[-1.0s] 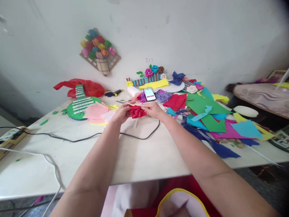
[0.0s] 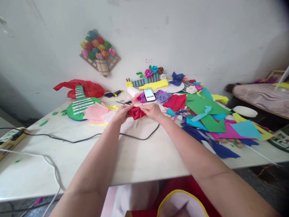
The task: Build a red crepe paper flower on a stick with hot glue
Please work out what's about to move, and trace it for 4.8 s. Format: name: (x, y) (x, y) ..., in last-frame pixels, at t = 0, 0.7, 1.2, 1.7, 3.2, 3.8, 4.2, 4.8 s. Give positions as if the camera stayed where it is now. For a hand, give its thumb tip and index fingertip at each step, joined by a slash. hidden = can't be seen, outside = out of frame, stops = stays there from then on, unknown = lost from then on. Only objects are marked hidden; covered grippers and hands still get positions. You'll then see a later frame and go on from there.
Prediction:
left hand: (135, 106)/(133, 109) (137, 107)/(134, 110) (136, 109)/(134, 110) (135, 104)/(134, 108) (135, 108)/(133, 109) (134, 111)/(135, 107) (137, 112)/(136, 107) (137, 110)/(135, 106)

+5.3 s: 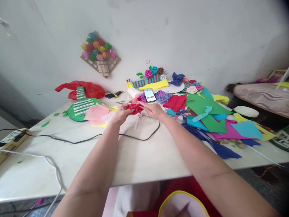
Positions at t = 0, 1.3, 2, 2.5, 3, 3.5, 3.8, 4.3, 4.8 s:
red crepe paper flower: (135, 108) (132, 106) (130, 105) stops
white hot glue gun: (140, 116) (140, 116) (143, 113) (153, 100) (148, 101) (145, 103) stops
left hand: (135, 109)/(133, 106) (134, 108)/(132, 105) (133, 106)/(131, 104) (131, 105)/(131, 103) stops
right hand: (144, 108)/(138, 102) (161, 109)/(161, 109) (149, 117)/(147, 111) (150, 105)/(151, 104) (143, 107)/(146, 108) (141, 109)/(144, 109) (141, 109)/(144, 109) (141, 109)/(143, 107) (140, 109)/(142, 107)

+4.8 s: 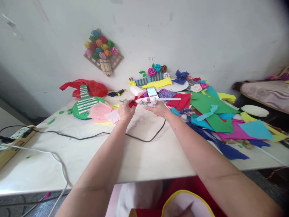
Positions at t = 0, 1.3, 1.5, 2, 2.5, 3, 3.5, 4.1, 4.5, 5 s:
red crepe paper flower: (133, 102) (134, 102) (134, 102) (135, 102) (136, 101) (140, 102) (142, 104) (143, 106) stops
white hot glue gun: (148, 101) (154, 95) (161, 92) (171, 92) (156, 104) (151, 108) (153, 109) stops
left hand: (133, 105)/(132, 101) (135, 103)/(134, 101) (136, 102)/(134, 101) (137, 103)/(135, 100) (137, 103)/(135, 99) (139, 105)/(137, 101) (143, 107)/(140, 102) (145, 109)/(141, 102) (146, 110)/(142, 103) (146, 111)/(143, 104)
right hand: (143, 108)/(145, 105) (151, 99)/(152, 104) (156, 94)/(156, 101) (166, 90)/(165, 97) (158, 109)/(158, 105) (155, 112)/(155, 107) (156, 102)/(153, 99) (149, 103)/(145, 104) stops

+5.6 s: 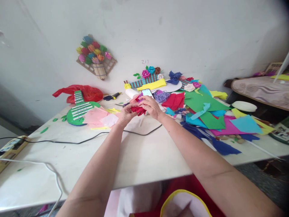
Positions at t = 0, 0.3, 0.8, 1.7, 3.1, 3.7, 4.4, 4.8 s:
red crepe paper flower: (138, 110) (139, 107) (134, 104) (137, 105) (136, 113) (136, 112) (135, 112) (132, 109)
left hand: (142, 112)/(138, 106) (141, 111)/(137, 106) (132, 107)/(129, 103) (137, 111)/(133, 102) (135, 108)/(135, 109) (136, 108)/(134, 110) (136, 109)/(133, 109) (131, 105)/(129, 107)
right hand: (142, 105)/(138, 108) (150, 100)/(145, 99) (147, 101)/(146, 103) (141, 106)/(142, 103) (140, 108)/(142, 110) (141, 108)/(143, 111) (143, 107)/(144, 109) (159, 101)/(158, 104)

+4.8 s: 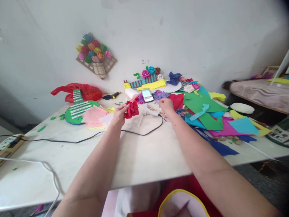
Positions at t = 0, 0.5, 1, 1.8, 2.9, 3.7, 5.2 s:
red crepe paper flower: (131, 109) (131, 111) (132, 112) (134, 116) (135, 117) stops
thin wooden stick: hidden hidden (157, 101) (140, 105) (137, 108) stops
left hand: (130, 105)/(128, 107) (130, 106)/(128, 109) (132, 108)/(130, 109) (136, 111)/(134, 111) (137, 110)/(136, 112) (135, 109)/(135, 111) (138, 109)/(138, 114)
right hand: (158, 101)/(157, 105) (162, 113)/(161, 110) (160, 104)/(161, 106) (141, 107)/(140, 109) (141, 110)/(137, 108) (145, 111)/(135, 109) (140, 110)/(136, 109)

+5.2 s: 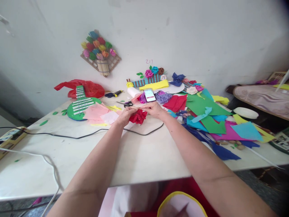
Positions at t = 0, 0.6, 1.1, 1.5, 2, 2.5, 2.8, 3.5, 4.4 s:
right hand: (141, 109)/(138, 108) (141, 110)/(137, 109) (142, 109)/(139, 111) (141, 109)/(140, 112) (141, 109)/(139, 110) (141, 109)/(139, 109) (141, 108)/(138, 109) (142, 109)/(139, 110) (142, 110)/(143, 113)

